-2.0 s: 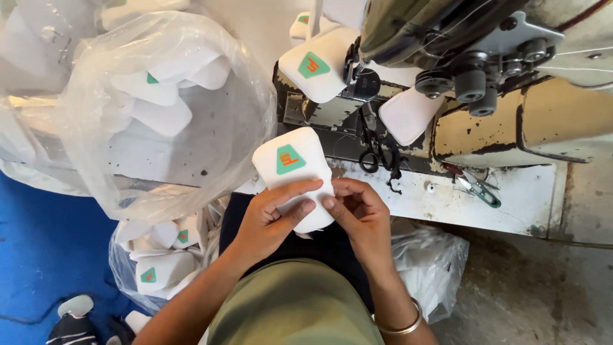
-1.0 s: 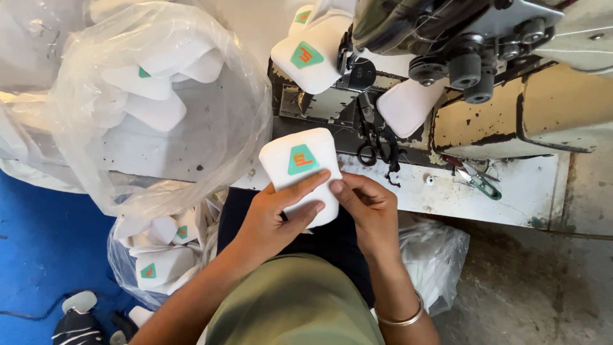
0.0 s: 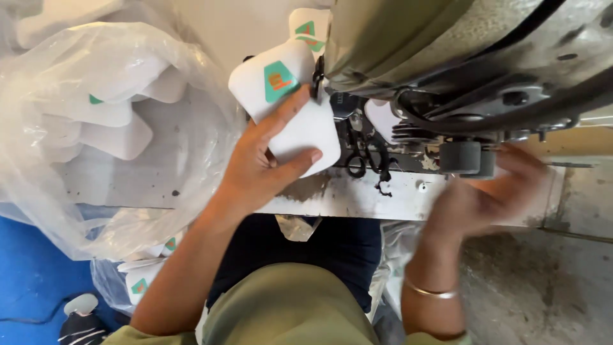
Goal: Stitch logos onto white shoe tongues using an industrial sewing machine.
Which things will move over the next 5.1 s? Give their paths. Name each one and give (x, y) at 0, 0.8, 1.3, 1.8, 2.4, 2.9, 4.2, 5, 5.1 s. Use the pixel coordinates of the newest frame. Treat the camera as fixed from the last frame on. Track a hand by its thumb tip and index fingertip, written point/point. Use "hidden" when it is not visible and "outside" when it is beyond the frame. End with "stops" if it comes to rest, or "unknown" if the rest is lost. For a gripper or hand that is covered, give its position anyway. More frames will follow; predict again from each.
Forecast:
white shoe tongue with green logo: (287, 107) (291, 89) (284, 60) (251, 108) (276, 106) (304, 93) (299, 64) stops
white shoe tongue with green logo: (117, 134) (117, 134) (117, 134) (117, 134) (117, 134) (117, 134) (277, 230) (292, 228) (302, 220)
left hand: (318, 156)/(306, 91) (296, 134)/(308, 65) (296, 104)/(302, 39) (262, 142)/(245, 116) (303, 156)/(295, 121) (283, 133)/(290, 103) (241, 273)/(224, 234) (300, 267)/(313, 244) (313, 262)/(325, 231)
right hand: (457, 145)/(512, 142) (322, 129)/(341, 140) (324, 114)/(347, 137) (325, 118)/(347, 137) (355, 145)/(379, 142) (564, 190)/(588, 197) (278, 245)/(300, 206) (334, 244)/(330, 227) (339, 228)/(337, 213)

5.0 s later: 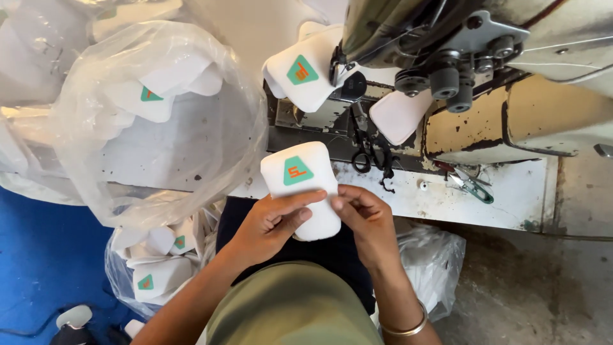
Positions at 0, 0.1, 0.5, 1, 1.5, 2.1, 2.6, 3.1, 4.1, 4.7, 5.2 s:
white shoe tongue with green logo: (302, 190) (311, 182) (307, 121) (303, 84) (302, 78) (284, 56) (280, 91) (296, 80) (307, 61) stops
white shoe tongue with green logo: hidden hidden hidden hidden hidden hidden hidden hidden hidden (134, 98) (180, 121)
large clear plastic bag: (160, 122) (160, 122) (160, 122) (160, 122) (160, 122) (160, 122) (160, 122) (160, 122) (171, 118) (136, 83) (149, 104)
left hand: (309, 216)/(321, 195) (320, 213)/(331, 184) (336, 160)/(327, 108) (313, 130)/(317, 77) (306, 116)/(313, 67) (314, 94)/(309, 51) (285, 116)/(276, 100) (311, 115)/(304, 90) (32, 10)/(30, 16) (22, 22)/outside (174, 147)/(177, 124)
right hand: (338, 205)/(334, 192) (342, 192)/(341, 181) (339, 126)/(346, 116) unknown

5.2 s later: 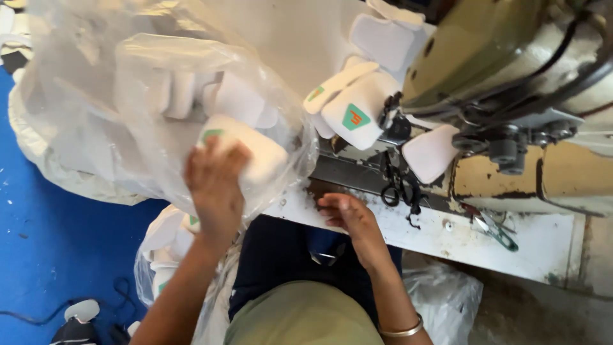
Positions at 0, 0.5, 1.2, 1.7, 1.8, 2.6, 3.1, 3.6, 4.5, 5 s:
white shoe tongue with green logo: (244, 149) (333, 223) (348, 230) (370, 188) (365, 157) (362, 120) (361, 93) (345, 110) (355, 134) (362, 107)
left hand: (235, 172)/(242, 152) (325, 233)/(333, 211) (355, 253)/(360, 224) (392, 230)/(394, 179) (396, 196)/(386, 145) (367, 163)/(377, 110) (366, 120)/(384, 80) (362, 133)/(349, 105) (365, 168)/(357, 146) (375, 127)/(369, 104)
right hand: (345, 202)/(327, 199) (359, 214)/(338, 216) (371, 244)/(368, 227) (397, 193)/(394, 185) (396, 158)/(404, 155) (559, 206)/(603, 226) (382, 130)/(395, 146) (390, 137)/(407, 151) (393, 137)/(408, 156) (573, 187)/outside

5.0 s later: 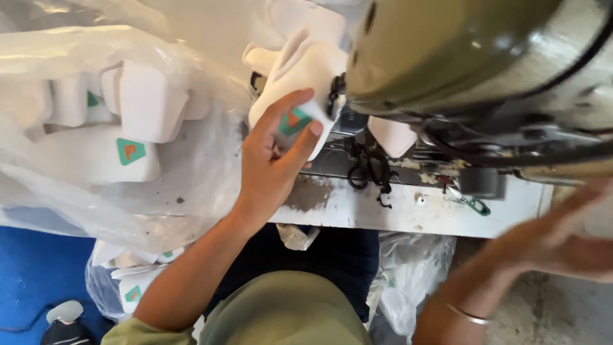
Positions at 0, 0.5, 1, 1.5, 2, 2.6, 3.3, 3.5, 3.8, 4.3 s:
white shoe tongue with green logo: (152, 102) (152, 102) (168, 144) (291, 214) (305, 219) (312, 128) (305, 109) (307, 100) (304, 81) (273, 96)
left hand: (317, 128)/(307, 95) (162, 125)/(107, 102) (154, 189)/(133, 179) (269, 263)/(269, 237) (310, 255)/(317, 219) (338, 172)/(324, 110) (314, 155)/(320, 91) (312, 139)/(330, 75) (311, 124)/(330, 65) (267, 116)/(251, 94)

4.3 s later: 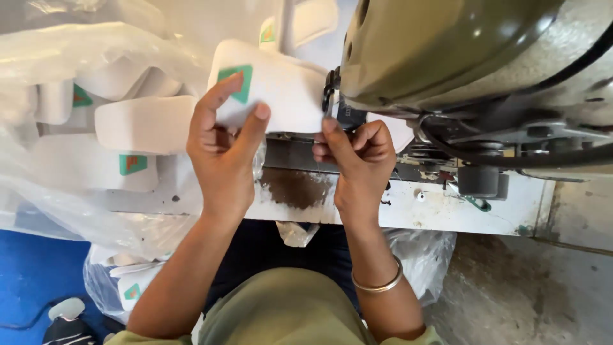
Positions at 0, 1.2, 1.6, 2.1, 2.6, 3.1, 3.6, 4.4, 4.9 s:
white shoe tongue with green logo: (268, 88) (300, 91) (300, 91) (300, 91) (300, 91) (300, 91) hidden hidden hidden
white shoe tongue with green logo: (146, 125) (151, 126) (230, 156) (291, 211) (305, 168) (299, 111) (306, 100) (269, 93) (284, 132)
left hand: (261, 109)/(245, 86) (196, 125)/(171, 101) (208, 226)/(216, 213) (290, 260)/(304, 235) (337, 225)/(332, 180) (325, 164)/(322, 101) (320, 156)/(329, 87) (290, 129)/(275, 94) (303, 185)/(298, 161)

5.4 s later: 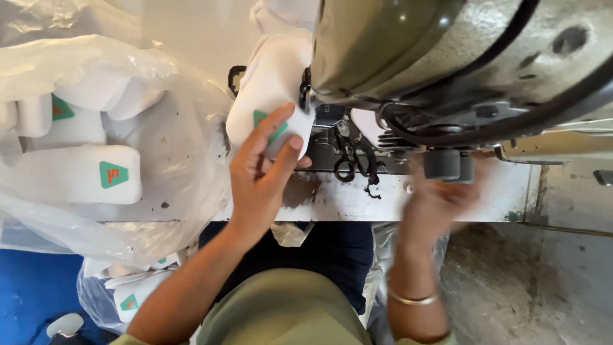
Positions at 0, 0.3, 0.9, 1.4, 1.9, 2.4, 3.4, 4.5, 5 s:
white shoe tongue with green logo: (81, 174) (81, 174) (99, 172) (269, 213) (289, 196) (286, 123) (279, 82) (269, 132) (271, 106)
left hand: (295, 141)/(289, 107) (285, 126)/(289, 94) (113, 220)/(90, 192) (205, 230)/(207, 200) (302, 244)/(302, 198) (306, 170)/(294, 100) (272, 126)/(294, 54) (285, 182)/(277, 154) (287, 139)/(277, 103)
right hand: (418, 154)/(445, 151) (543, 179)/(572, 188) (288, 212)/(296, 192) (289, 230)/(290, 208) (324, 205)/(321, 192) (376, 141)/(380, 129) (311, 121)/(334, 138) (308, 134)/(333, 147) (502, 160)/(537, 169)

